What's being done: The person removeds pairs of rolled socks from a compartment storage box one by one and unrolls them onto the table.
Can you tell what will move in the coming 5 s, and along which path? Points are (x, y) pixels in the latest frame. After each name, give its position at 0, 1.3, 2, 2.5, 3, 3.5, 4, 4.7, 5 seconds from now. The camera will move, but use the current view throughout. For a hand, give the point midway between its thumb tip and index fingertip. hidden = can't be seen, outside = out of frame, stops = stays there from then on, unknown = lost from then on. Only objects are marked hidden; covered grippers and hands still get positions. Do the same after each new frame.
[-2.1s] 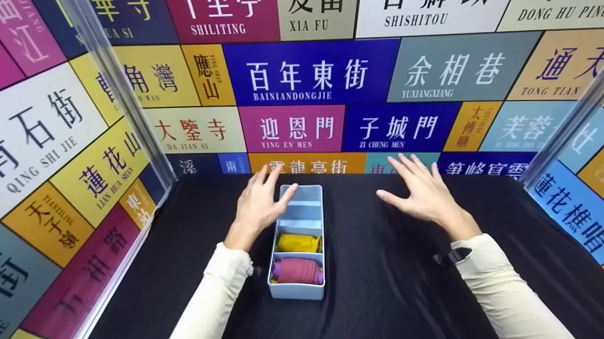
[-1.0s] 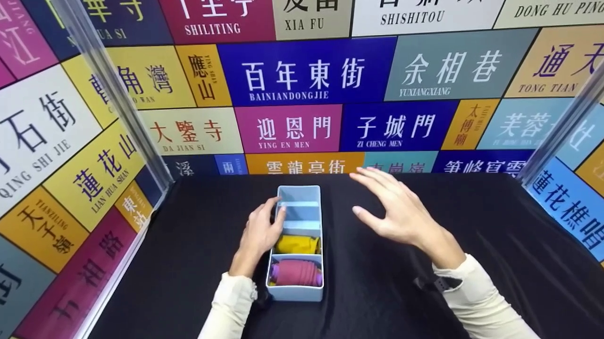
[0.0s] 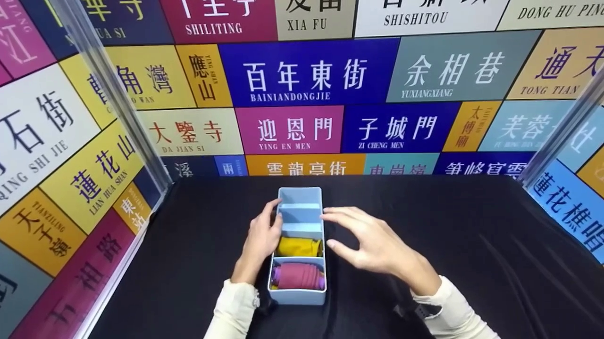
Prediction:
pink sock with purple cuff and yellow toe: (299, 276) (299, 276) (293, 277) (294, 277) (295, 274) (301, 265) (316, 254) (339, 257) (350, 262)
pink sock with purple cuff and yellow toe: (297, 276) (297, 276) (291, 277) (292, 277) (293, 274) (299, 265) (314, 254) (338, 257) (348, 262)
right hand: (329, 225) (307, 267) (314, 278) (313, 276) (308, 270) (315, 255) (330, 248) (352, 249) (362, 254)

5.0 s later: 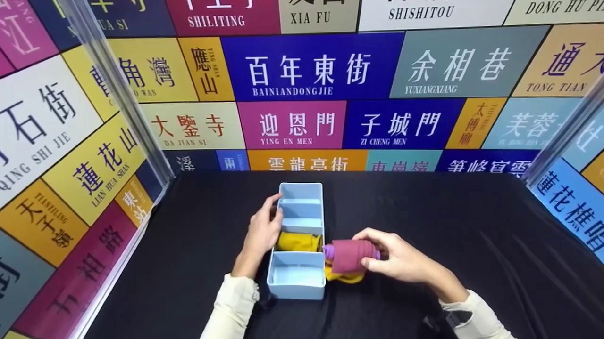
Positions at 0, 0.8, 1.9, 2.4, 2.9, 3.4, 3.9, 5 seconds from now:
pink sock with purple cuff and yellow toe: (350, 257) (356, 260) (358, 258) (364, 259) (364, 255) (359, 249) stops
pink sock with purple cuff and yellow toe: (348, 257) (354, 260) (356, 258) (363, 259) (363, 253) (357, 249) (356, 248) (353, 245)
left hand: (289, 197) (290, 197) (327, 210) (360, 248) (367, 264) (366, 273) stops
right hand: (362, 249) (368, 250) (364, 249) (366, 245) (365, 244) (367, 241) (367, 242) (370, 235)

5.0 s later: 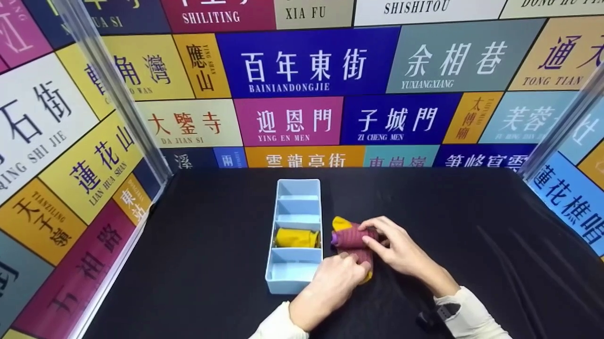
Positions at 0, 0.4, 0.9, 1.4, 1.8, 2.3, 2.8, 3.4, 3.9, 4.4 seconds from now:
pink sock with purple cuff and yellow toe: (351, 240) (353, 237) (352, 236) (352, 235) (351, 233) (350, 233) (350, 232) stops
right hand: (367, 230) (366, 232) (366, 230) (365, 226) (365, 215) (363, 215) (363, 210) (366, 205) (364, 204) (371, 196)

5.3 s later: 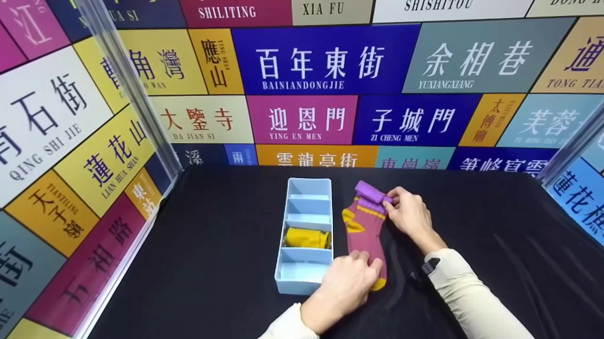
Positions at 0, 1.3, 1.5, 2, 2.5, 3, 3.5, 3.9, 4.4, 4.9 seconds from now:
pink sock with purple cuff and yellow toe: (365, 229) (369, 227) (374, 228) (387, 231) (388, 234) (402, 240) (401, 238) (403, 236) stops
left hand: (374, 269) (382, 272) (386, 271) (383, 266) (379, 268) (376, 267) (376, 268) (379, 272) (386, 266) (346, 215)
right hand: (391, 195) (391, 204) (398, 202) (413, 203) (396, 224) (409, 223) (414, 210) (420, 208) (416, 204) (395, 202)

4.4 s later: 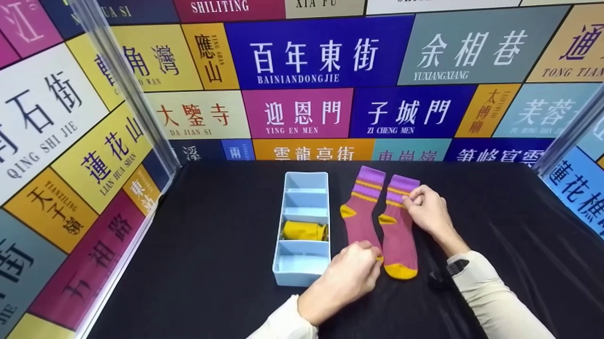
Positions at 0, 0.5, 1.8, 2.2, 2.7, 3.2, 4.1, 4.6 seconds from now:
left hand: (382, 257) (343, 208) (297, 195) stops
right hand: (412, 195) (391, 194) (327, 217) (317, 220) (312, 225) (310, 230) stops

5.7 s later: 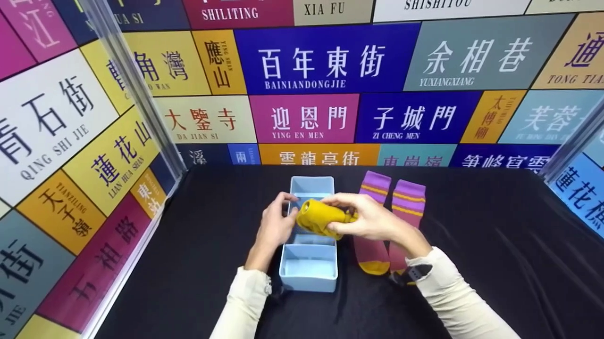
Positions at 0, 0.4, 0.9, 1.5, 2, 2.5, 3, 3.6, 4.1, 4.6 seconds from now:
rolled yellow socks: (321, 218) (335, 215) (362, 227) (401, 234) (428, 240) (437, 244) (440, 248) (441, 248) stops
left hand: (303, 199) (302, 200) (303, 200) (303, 200) (304, 200) (304, 200) (309, 195) (402, 227) (443, 259) (450, 269)
right hand: (330, 213) (344, 213) (369, 226) (408, 230) (435, 234) (447, 238) (451, 240) (452, 240) (454, 239) (457, 232)

